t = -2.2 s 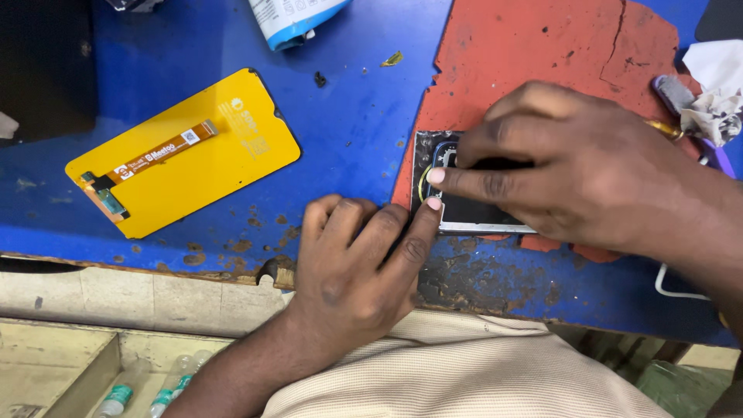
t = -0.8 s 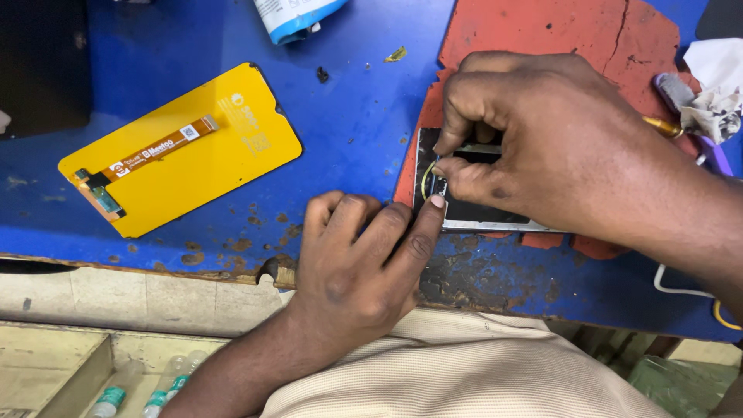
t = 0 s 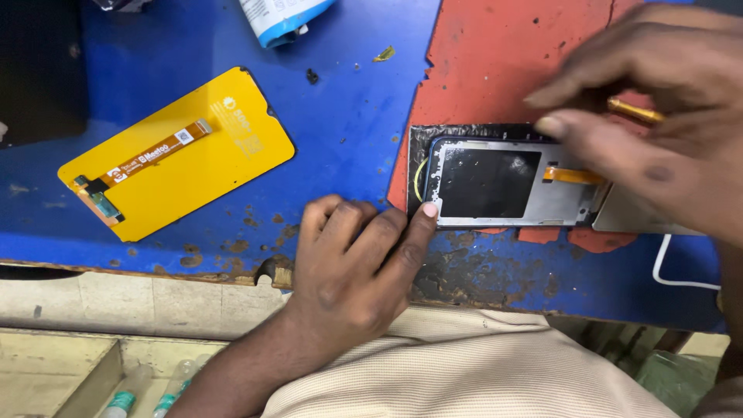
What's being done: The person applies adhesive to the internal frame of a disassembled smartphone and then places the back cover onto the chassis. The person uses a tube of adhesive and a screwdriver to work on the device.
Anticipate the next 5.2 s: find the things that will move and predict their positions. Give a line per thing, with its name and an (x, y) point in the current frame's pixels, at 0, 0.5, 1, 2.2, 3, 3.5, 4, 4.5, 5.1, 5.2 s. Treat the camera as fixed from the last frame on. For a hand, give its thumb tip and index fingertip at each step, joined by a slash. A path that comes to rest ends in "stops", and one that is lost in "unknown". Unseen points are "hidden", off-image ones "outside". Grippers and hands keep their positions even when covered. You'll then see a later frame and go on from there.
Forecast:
blue and white adhesive tube: (282, 16) (282, 16) (282, 16) (587, 288) (584, 246) (564, 245) (581, 256) (667, 184) (540, 168) (537, 171)
small white tube cap: hidden hidden hidden (432, 341) hidden hidden (504, 264) (390, 191) hidden hidden
phone display panel with grey back: (639, 214) (659, 198) (660, 198) outside stops
left hand: (399, 249)/(427, 206) (398, 243)/(424, 214) (400, 237)/(418, 210) (526, 308)/(572, 274) (528, 278)/(538, 232) (518, 269)/(533, 208) (532, 275)/(561, 237) (425, 193)/(434, 197) (469, 232)/(480, 214) (469, 231)/(479, 215)
right hand: (552, 126)/(549, 104) (614, 223)/(638, 154) (592, 227)/(648, 146) (642, 317)/(617, 202) (577, 249)/(684, 155) (564, 250)/(636, 180) (556, 252)/(572, 220) (613, 189)/(631, 170) (524, 172)/(554, 149) (519, 173)/(547, 145)

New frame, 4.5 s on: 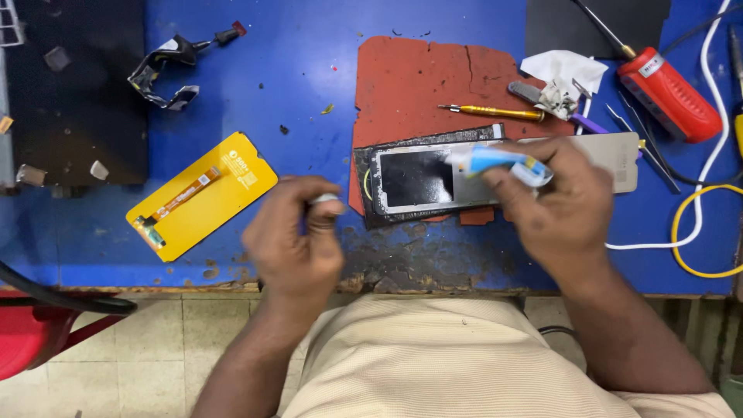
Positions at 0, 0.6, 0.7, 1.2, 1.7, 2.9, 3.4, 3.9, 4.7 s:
blue and white adhesive tube: (509, 163) (418, 168) (418, 171) (416, 174) (413, 175) (427, 170) (443, 168) (456, 167) (475, 166)
left hand: (350, 200)/(352, 198) (399, 229)/(401, 214) (398, 228)/(401, 214) (398, 230)/(403, 217) (399, 229)/(402, 218) (402, 223)/(397, 212) (395, 226)/(398, 211) stops
right hand: (484, 176)/(490, 161) (417, 176)/(421, 154) (415, 178)/(417, 153) (415, 181)/(417, 161) (415, 183)/(416, 161) (441, 188)/(437, 151) (451, 180)/(450, 149) (460, 176)/(463, 152) (476, 172)/(480, 151)

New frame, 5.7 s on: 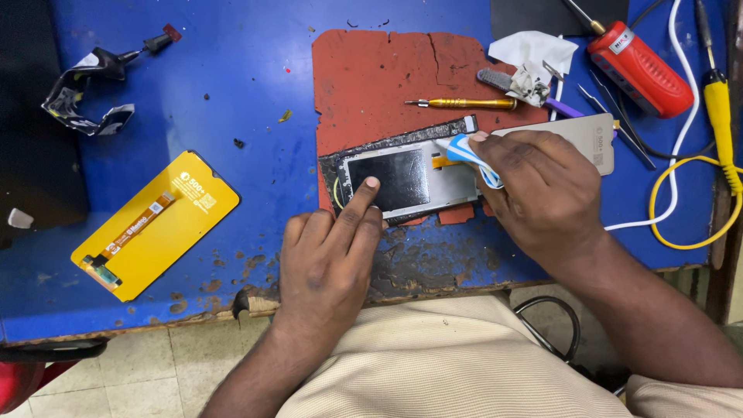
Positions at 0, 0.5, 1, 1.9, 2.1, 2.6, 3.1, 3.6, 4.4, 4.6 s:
blue and white adhesive tube: (470, 157) (493, 152) (508, 149) (489, 156) (406, 168) (380, 173) (379, 178) (380, 180) (380, 193) (381, 195)
left hand: (365, 227)/(370, 214) (370, 224)/(370, 214) (364, 226)/(369, 214) (364, 230)/(367, 214) (369, 236)/(362, 223) (355, 234)/(337, 228) stops
right hand: (478, 166)/(479, 142) (492, 157)/(502, 135) (519, 158)/(517, 136) (481, 170)/(483, 141) (411, 176)/(408, 149) (383, 183)/(382, 163) (382, 190)/(379, 166) (383, 189)/(381, 167) (384, 201)/(382, 178) (382, 203)/(383, 182)

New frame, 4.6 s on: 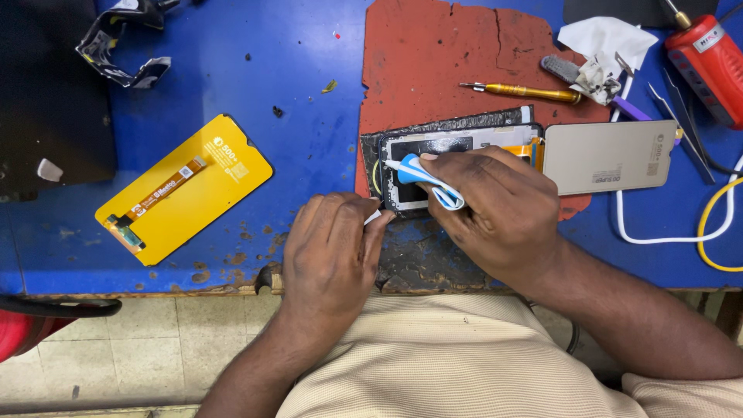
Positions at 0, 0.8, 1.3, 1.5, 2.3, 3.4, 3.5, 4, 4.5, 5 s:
blue and white adhesive tube: (425, 178) (426, 187) (428, 193) (429, 194) (426, 204) (427, 218) (428, 215) (430, 210) (439, 208) (463, 203)
left hand: (389, 217)/(371, 210) (387, 217)/(369, 212) (385, 215)/(368, 211) (386, 215)/(368, 211) (385, 216)/(370, 211) (380, 219)/(364, 214) (380, 219)/(363, 215) (369, 228)/(386, 188) (374, 230)/(395, 190) (364, 237)/(393, 186)
right hand: (423, 186)/(431, 164) (429, 195)/(430, 169) (432, 206)/(430, 173) (432, 204)/(431, 176) (430, 214)/(428, 182) (437, 238)/(423, 202) (439, 235)/(423, 200) (444, 225)/(422, 194) (452, 224)/(432, 193) (474, 219)/(452, 190)

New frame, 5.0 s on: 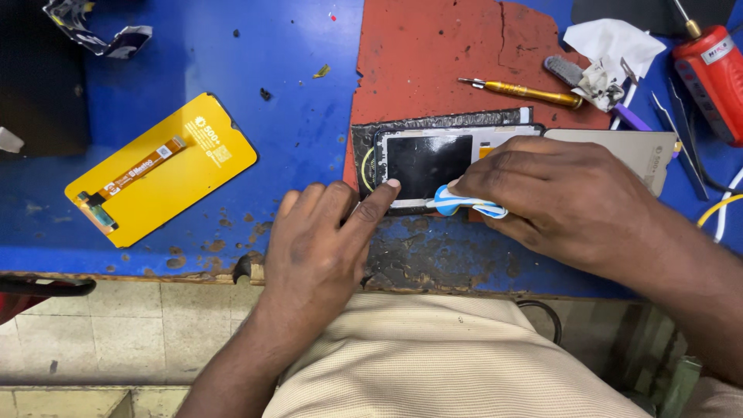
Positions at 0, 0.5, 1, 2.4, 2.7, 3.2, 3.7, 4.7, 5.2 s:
blue and white adhesive tube: (464, 203) (492, 201) (516, 200) (535, 203) (670, 188) (700, 202) (677, 214) (577, 189) (571, 189)
small white tube cap: hidden hidden hidden hidden (407, 24) outside stops
phone display panel with grey back: (615, 157) (615, 157) (615, 157) (615, 157) (615, 157) (615, 157) (653, 149) (480, 144) (477, 147)
left hand: (359, 231)/(392, 180) (360, 225)/(391, 179) (354, 222)/(387, 179) (345, 210)/(377, 169) (395, 39)/(395, 15) (546, 168)/(580, 129) (557, 178)/(633, 105) (488, 224)/(502, 111) (488, 227)/(493, 104)
right hand: (474, 221)/(454, 188) (506, 219)/(489, 187) (531, 218)/(517, 186) (607, 228)/(560, 191) (654, 197)/(652, 176) (697, 210)/(705, 197) (678, 217)/(684, 200) (564, 180)/(605, 161) (548, 180)/(588, 160)

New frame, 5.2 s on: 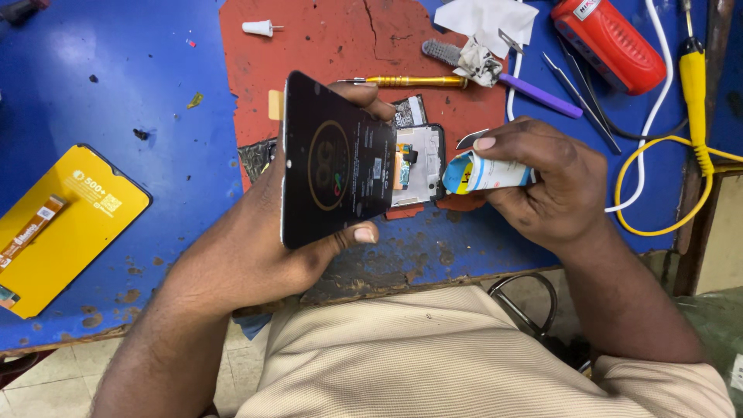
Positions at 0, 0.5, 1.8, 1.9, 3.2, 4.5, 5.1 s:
blue and white adhesive tube: (488, 174) (490, 168) (479, 141) (478, 139) (483, 119) (487, 102) (490, 91)
right hand: (468, 168)/(493, 143) (462, 165)/(488, 138) (462, 130)/(474, 107) (462, 130)/(476, 105) (466, 111)/(482, 86) (484, 90)/(495, 70) (496, 84)/(499, 61)

